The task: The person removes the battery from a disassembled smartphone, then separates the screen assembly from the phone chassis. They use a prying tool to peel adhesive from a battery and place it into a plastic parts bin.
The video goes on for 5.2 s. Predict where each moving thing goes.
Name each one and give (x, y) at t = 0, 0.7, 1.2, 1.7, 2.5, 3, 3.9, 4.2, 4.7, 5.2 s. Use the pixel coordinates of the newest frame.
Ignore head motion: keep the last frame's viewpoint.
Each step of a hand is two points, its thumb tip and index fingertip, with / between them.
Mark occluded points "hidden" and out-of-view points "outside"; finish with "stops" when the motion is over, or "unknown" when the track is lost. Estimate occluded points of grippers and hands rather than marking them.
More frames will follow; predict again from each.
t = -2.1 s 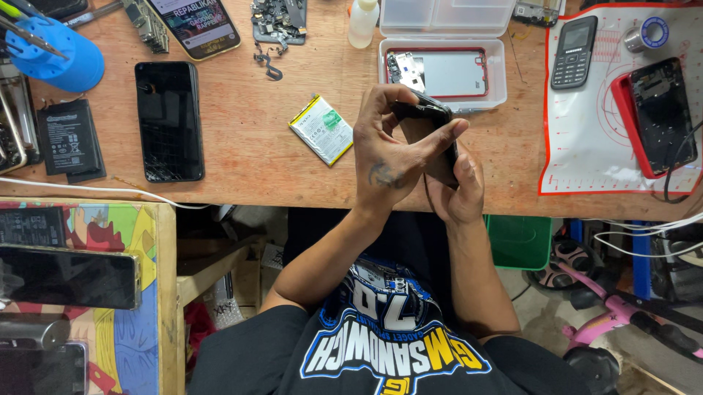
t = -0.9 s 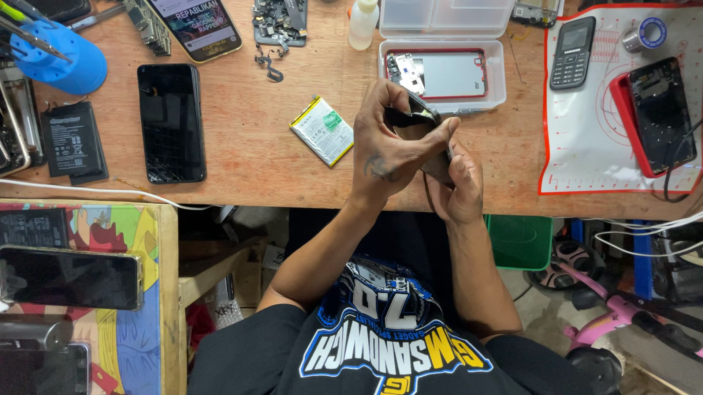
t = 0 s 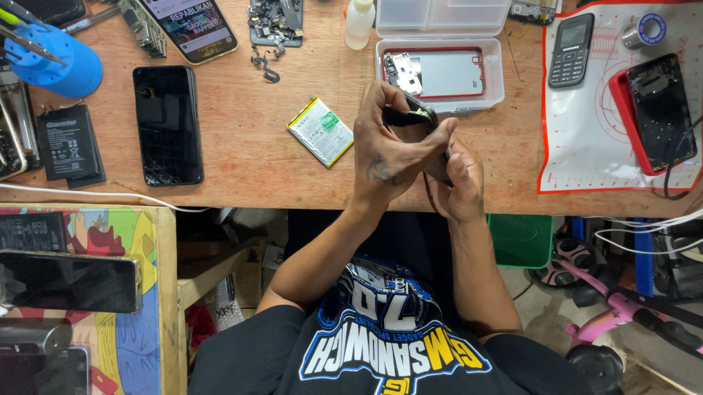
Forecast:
phone display panel with silver back: (422, 140) (421, 140) (424, 140) (426, 141) (424, 147) (424, 151) (423, 153) (423, 152) (430, 127) (423, 127)
dark gray phone chassis: (426, 128) (425, 128) (430, 129) (432, 130) (432, 124) (435, 124) (436, 125) (436, 125) (450, 134) (448, 133)
left hand: (453, 123)/(404, 114) (451, 123)/(399, 119) (428, 108)/(404, 116) (425, 110)/(401, 117) (445, 119)/(417, 128) (426, 133)/(406, 131) (422, 142)/(404, 140) (423, 140)/(404, 138) (440, 152)/(402, 91) (422, 141)/(423, 146)
right hand: (463, 159)/(425, 129) (462, 162)/(427, 137) (464, 159)/(426, 139) (465, 157)/(422, 130) (470, 150)/(425, 126) (469, 150)/(426, 126) (470, 150)/(427, 126) (469, 154)/(425, 132) (436, 181)/(455, 120) (424, 175)/(460, 116)

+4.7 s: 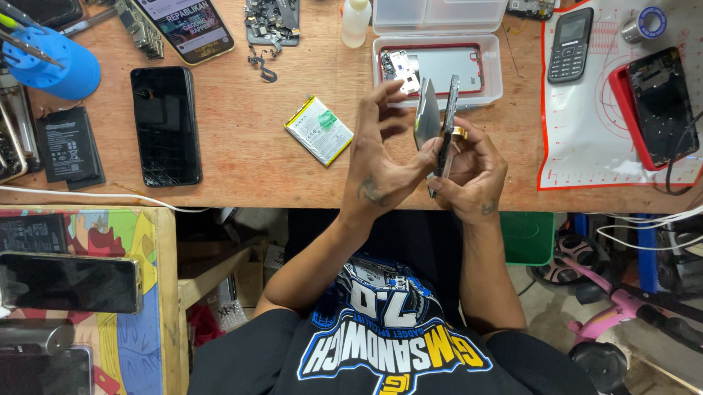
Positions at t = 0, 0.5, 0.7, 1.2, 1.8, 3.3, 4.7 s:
phone display panel with silver back: (426, 124) (419, 125) (416, 129) (413, 129) (405, 122) (354, 114) (332, 131)
dark gray phone chassis: (447, 132) (446, 131) (448, 129) (447, 128) (461, 133) (484, 172) (467, 180)
left hand: (437, 149)/(398, 88) (419, 139)/(420, 144) (412, 134)/(410, 143) (407, 134)/(406, 144) (395, 117)/(393, 141) (397, 149)/(401, 151) (369, 138)/(370, 137)
right hand: (433, 179)/(453, 118) (421, 173)/(457, 114) (419, 171)/(458, 115) (417, 172)/(455, 118) (428, 171)/(464, 117) (449, 196)/(494, 132) (429, 199)/(473, 142)

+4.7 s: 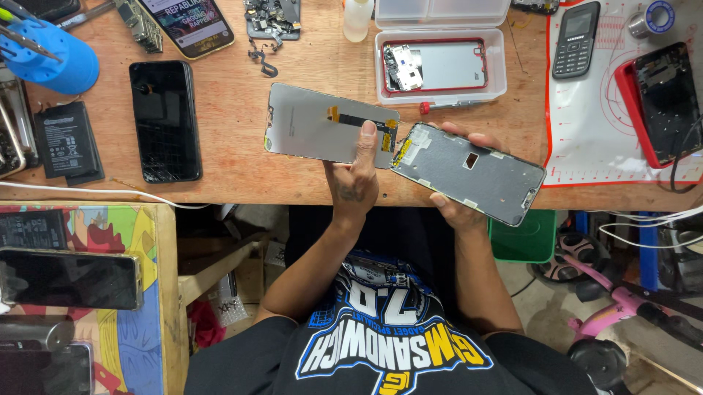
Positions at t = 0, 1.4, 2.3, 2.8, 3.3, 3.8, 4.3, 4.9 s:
phone display panel with silver back: (332, 126) (287, 115) (357, 120) (440, 136) (483, 147) hidden hidden hidden
dark gray phone chassis: (469, 173) (480, 146) (275, 163) (275, 163) (275, 163) (275, 163) (275, 163) (454, 122)
left hand: (369, 133)/(370, 133) (331, 114)/(335, 125) (387, 153)/(381, 137) (442, 182)/(434, 152) (449, 167)/(444, 160) (423, 153)/(424, 148) (331, 124)/(332, 118) (375, 135)/(369, 115)
right hand: (430, 195)/(474, 137) (463, 173)/(487, 105) (439, 167)/(413, 179) (455, 178)/(455, 164) (500, 163)/(505, 153) (495, 145)/(503, 141) (494, 161)/(490, 153) (459, 171)/(478, 112)

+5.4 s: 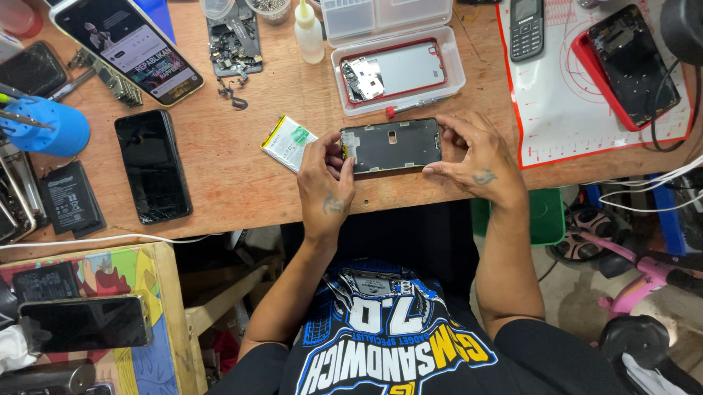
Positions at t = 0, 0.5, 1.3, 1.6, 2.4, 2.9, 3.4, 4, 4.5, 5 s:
dark gray phone chassis: (391, 146) (396, 138) (395, 152) (390, 160) (403, 153) (401, 152) (412, 144) (404, 142) (401, 147) (378, 150)
left hand: (350, 158)/(339, 134) (357, 154)/(339, 135) (361, 151)/(355, 148) (354, 145)/(358, 151) (372, 136)/(368, 146) (369, 138)/(366, 146) (369, 142)/(366, 152) (271, 162)/(264, 163) (289, 146)/(290, 147) (266, 173)/(259, 170)
right hand: (426, 173)/(439, 116) (436, 161)/(455, 106) (410, 170)/(419, 165) (404, 176)/(413, 174) (421, 160)/(432, 151) (422, 160)/(431, 154) (434, 149)/(442, 144) (432, 147)/(444, 132) (430, 148)/(441, 133) (429, 153)/(444, 134)

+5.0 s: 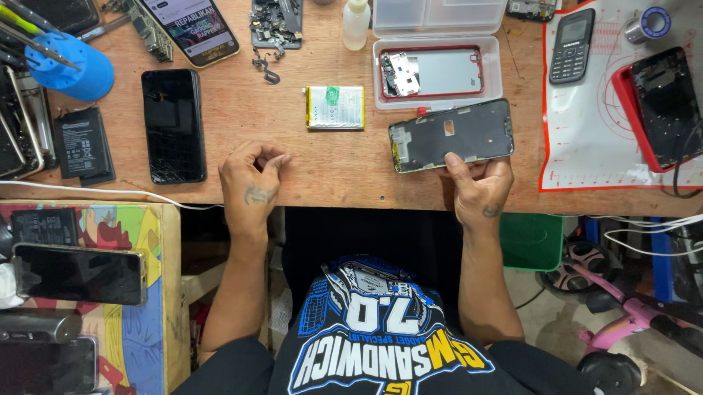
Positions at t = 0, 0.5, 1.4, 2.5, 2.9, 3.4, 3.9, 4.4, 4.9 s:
dark gray phone chassis: (451, 136) (446, 145) (391, 175) stops
white phone battery with yellow edges: (335, 108) (335, 108) (335, 108) (335, 108) (335, 108) (335, 108) (332, 122) (329, 136) (336, 160)
lime green screwdriver: (22, 23) (22, 23) (22, 23) (22, 23) (310, 51) (296, 50) (348, 159) (380, 157) (369, 167)
left hand: (284, 156)/(278, 152) (270, 154)/(268, 145) (137, 66)/(138, 80) (296, 60)/(298, 56) (309, 71)/(309, 68) (277, 100)/(273, 89) (349, 146)/(339, 140) (352, 152)/(311, 109) (350, 195)/(315, 146)
right hand: (451, 155)/(468, 138) (462, 159)/(461, 150) (477, 186)/(474, 157) (322, 29)/(311, 11) (312, 38)/(311, 30) (334, 28)/(322, 22) (368, 182)/(372, 169) (377, 182)/(381, 166) (362, 172)/(370, 159)

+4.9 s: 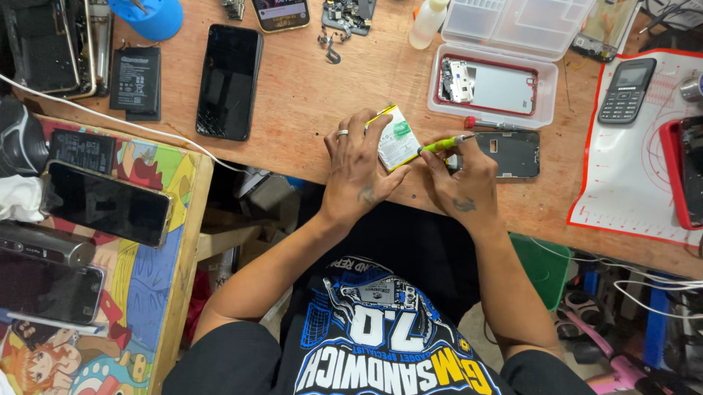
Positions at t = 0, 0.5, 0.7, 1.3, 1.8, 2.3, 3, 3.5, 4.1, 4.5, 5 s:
white phone battery with yellow edges: (392, 138) (394, 131) (394, 131) (397, 129) (394, 129) (393, 122) (392, 128) (392, 126) (398, 130) stops
lime green screwdriver: (448, 143) (428, 140) (427, 132) (416, 132) (388, 145) (383, 137) (374, 105) (380, 120) (436, 65) (421, 87) (395, 94)
left hand: (406, 173)/(388, 115) (405, 165)/(385, 112) (407, 164)/(383, 111) (404, 162)/(385, 112) (399, 164)/(379, 102) (400, 166)/(378, 96) (403, 166)/(382, 98) (409, 162)/(358, 77) (405, 172)/(388, 106) (404, 170)/(408, 147) (401, 169)/(403, 153)
right hand: (426, 152)/(438, 140) (421, 146)/(430, 136) (418, 147)/(425, 137) (414, 141)/(424, 131) (396, 159)/(399, 143) (391, 153)/(398, 139) (380, 123)/(385, 107) (384, 138)/(388, 124) (424, 88)/(436, 75) (412, 108)/(424, 95) (394, 109)/(400, 97)

